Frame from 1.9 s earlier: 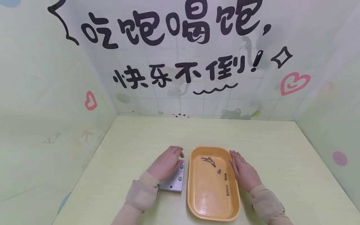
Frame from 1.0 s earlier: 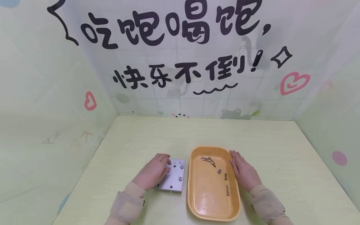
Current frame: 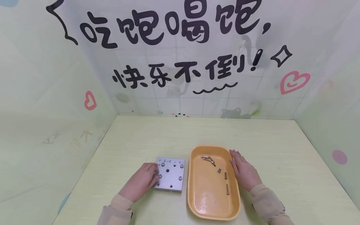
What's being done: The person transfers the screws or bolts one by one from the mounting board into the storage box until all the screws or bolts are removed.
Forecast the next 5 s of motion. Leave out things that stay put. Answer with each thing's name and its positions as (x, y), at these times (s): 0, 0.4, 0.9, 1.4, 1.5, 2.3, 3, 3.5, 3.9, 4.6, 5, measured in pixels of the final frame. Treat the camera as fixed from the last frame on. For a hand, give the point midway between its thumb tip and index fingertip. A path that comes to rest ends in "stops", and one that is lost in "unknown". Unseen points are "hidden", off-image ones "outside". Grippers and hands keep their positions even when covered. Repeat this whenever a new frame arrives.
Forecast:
small metal bolt: hidden hidden (155, 180) (154, 180) (155, 180) (155, 179) (154, 179) (155, 180) (155, 179) (156, 173) (165, 167)
left hand: (154, 175) (153, 179) (150, 181) (150, 180) (150, 180) (150, 179) (150, 181) (151, 182) (151, 180) (151, 172) (160, 167)

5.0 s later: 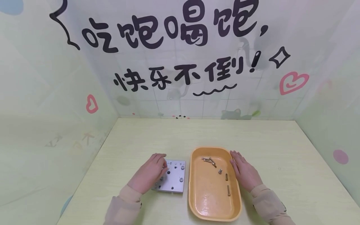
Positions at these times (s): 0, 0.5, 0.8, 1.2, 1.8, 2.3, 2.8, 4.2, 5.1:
small metal bolt: (166, 168) (180, 164) (190, 162) (198, 160) (211, 160) (218, 163) (218, 165) (219, 174) (219, 174)
left hand: (161, 168) (175, 164) (185, 161) (193, 160) (206, 160) (212, 162) (212, 164) (193, 162) (168, 163)

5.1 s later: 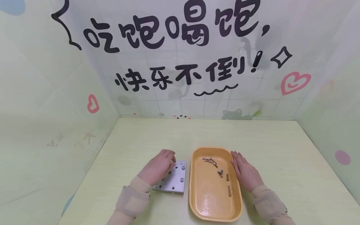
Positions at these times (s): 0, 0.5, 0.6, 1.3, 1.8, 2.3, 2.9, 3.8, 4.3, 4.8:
left hand: (169, 163) (163, 167) (162, 168) (155, 175) (155, 184) (152, 184) (152, 182) (157, 186) stops

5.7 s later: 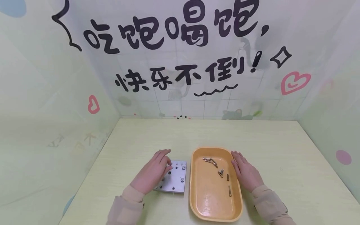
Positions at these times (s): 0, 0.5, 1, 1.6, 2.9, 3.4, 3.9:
small metal bolt: (170, 166) (185, 158) (195, 155) (206, 155) (216, 168) (209, 179) (209, 179)
left hand: (165, 166) (180, 159) (190, 155) (201, 155) (211, 167) stops

